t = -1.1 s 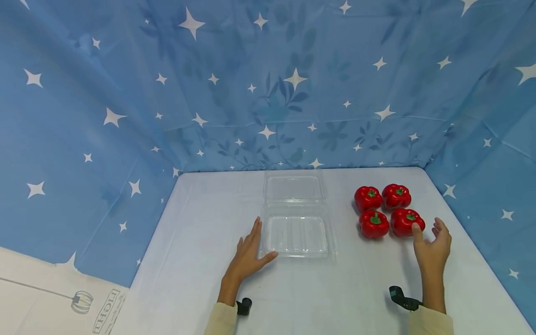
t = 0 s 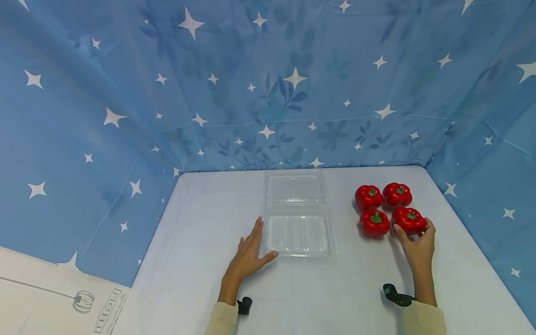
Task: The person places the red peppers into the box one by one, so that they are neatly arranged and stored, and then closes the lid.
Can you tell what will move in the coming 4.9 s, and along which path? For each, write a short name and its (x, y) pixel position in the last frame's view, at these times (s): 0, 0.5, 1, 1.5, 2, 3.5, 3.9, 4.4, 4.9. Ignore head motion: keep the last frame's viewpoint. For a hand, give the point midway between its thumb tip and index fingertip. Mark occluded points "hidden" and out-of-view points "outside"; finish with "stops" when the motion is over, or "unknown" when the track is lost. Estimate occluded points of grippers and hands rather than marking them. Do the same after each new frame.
red bell pepper: (409, 221) (409, 221) (411, 221) (414, 221) (418, 223) (402, 198) (375, 196) (346, 200) (327, 204)
right hand: (418, 223) (417, 221) (420, 223) (425, 223) (428, 222) (407, 199) (382, 197) (350, 199) (334, 206)

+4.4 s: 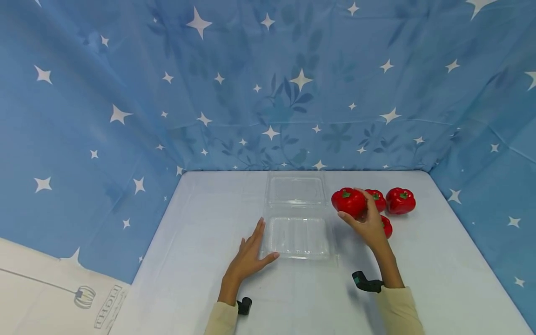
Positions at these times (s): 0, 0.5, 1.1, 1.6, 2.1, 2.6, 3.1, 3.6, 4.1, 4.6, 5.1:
red bell pepper: (349, 203) (330, 207) (317, 210) (307, 213) (299, 218) (293, 223) (288, 222) stops
right hand: (353, 202) (337, 209) (322, 211) (312, 214) (303, 219) (297, 224) (292, 223) stops

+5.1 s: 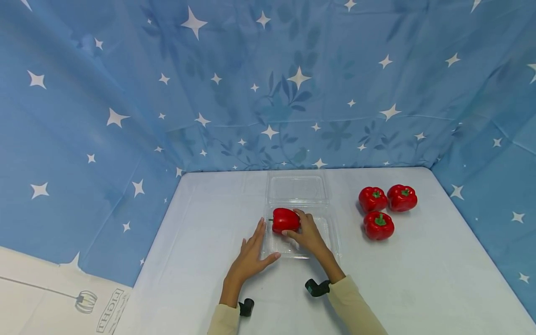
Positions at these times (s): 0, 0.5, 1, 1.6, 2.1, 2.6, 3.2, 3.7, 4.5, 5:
right hand: (293, 222) (293, 221) (293, 220) (294, 221) (297, 222) (305, 216) (344, 197) (385, 203) (386, 222) (385, 224)

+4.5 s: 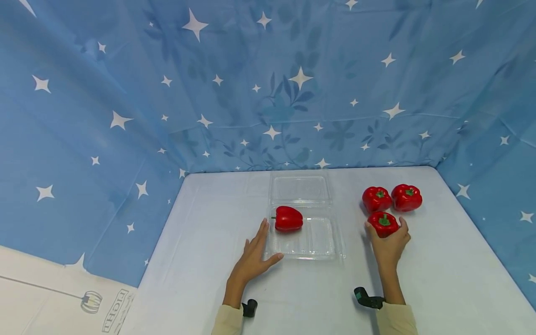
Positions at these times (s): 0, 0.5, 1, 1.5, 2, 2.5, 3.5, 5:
red bell pepper: (383, 225) (383, 225) (383, 225) (374, 222) (367, 218) (366, 217) (354, 211) (324, 215)
right hand: (390, 222) (389, 224) (389, 223) (381, 219) (375, 219) (373, 217) (363, 212) (327, 216)

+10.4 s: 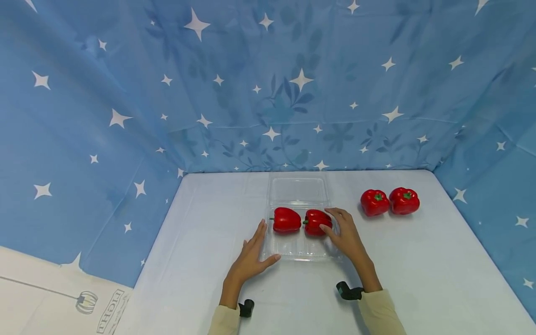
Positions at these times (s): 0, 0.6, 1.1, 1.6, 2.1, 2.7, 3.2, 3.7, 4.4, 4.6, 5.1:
red bell pepper: (375, 203) (375, 203) (375, 203) (375, 203) (375, 203) (375, 202) (375, 203) (372, 204) (370, 204) (370, 204) (364, 204)
right hand: (328, 219) (360, 208) (381, 209) (381, 209) (382, 207) (382, 207) (383, 208) (380, 208) (379, 209) (379, 209) (375, 206)

